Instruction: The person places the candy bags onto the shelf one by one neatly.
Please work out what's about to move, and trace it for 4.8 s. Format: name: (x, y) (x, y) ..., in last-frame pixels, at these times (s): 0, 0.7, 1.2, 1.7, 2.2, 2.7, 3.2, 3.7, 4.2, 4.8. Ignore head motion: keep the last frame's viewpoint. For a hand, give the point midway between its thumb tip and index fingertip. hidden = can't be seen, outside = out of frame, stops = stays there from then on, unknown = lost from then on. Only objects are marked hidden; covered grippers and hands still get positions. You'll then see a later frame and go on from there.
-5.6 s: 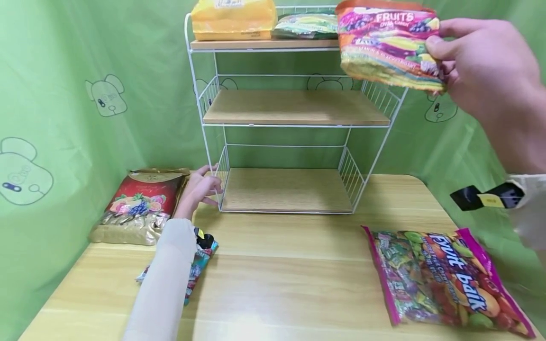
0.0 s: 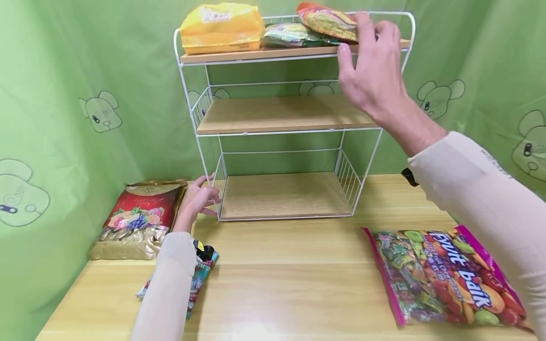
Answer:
right hand: (365, 32) (370, 56) (353, 108) (331, 156) (299, 214) (309, 210) (342, 206) (366, 197) (367, 167) (364, 171)

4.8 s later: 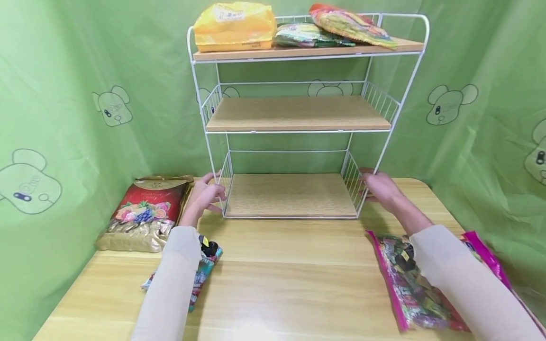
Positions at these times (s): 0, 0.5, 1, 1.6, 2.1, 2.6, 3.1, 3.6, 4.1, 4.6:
teal Fox's candy bag: (202, 273) (202, 273) (202, 273) (202, 273) (202, 273) (202, 273) (202, 273) (202, 273) (202, 273) (191, 274)
left hand: (236, 181) (235, 181) (236, 181) (236, 181) (237, 182) (237, 182) (236, 191) (227, 222) (217, 246) (213, 251)

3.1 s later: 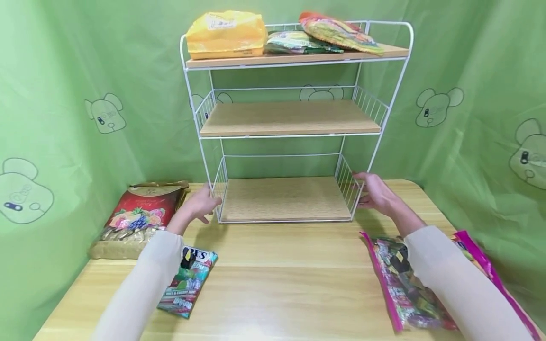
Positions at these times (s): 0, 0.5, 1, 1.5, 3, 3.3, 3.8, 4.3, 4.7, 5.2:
teal Fox's candy bag: (185, 280) (185, 280) (185, 280) (183, 277) (211, 270) (231, 265) (260, 257) stops
left hand: (231, 195) (222, 227) (212, 250) (208, 256) (239, 248) (257, 244) (283, 238) (282, 232) stops

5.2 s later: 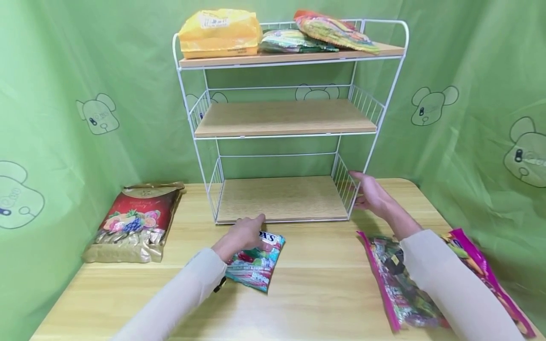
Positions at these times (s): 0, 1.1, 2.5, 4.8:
teal Fox's candy bag: (255, 260) (252, 258) (260, 241) hidden
left hand: (281, 233) (255, 252) (268, 227) unknown

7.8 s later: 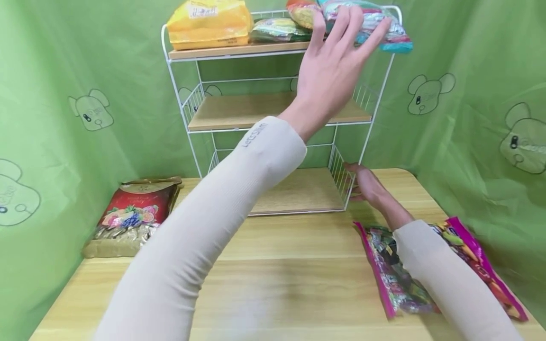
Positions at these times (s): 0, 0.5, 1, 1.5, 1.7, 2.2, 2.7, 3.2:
left hand: (378, 39) (384, 34) (370, 35) (375, 45) (373, 54) (343, 72) (251, 102) (146, 140)

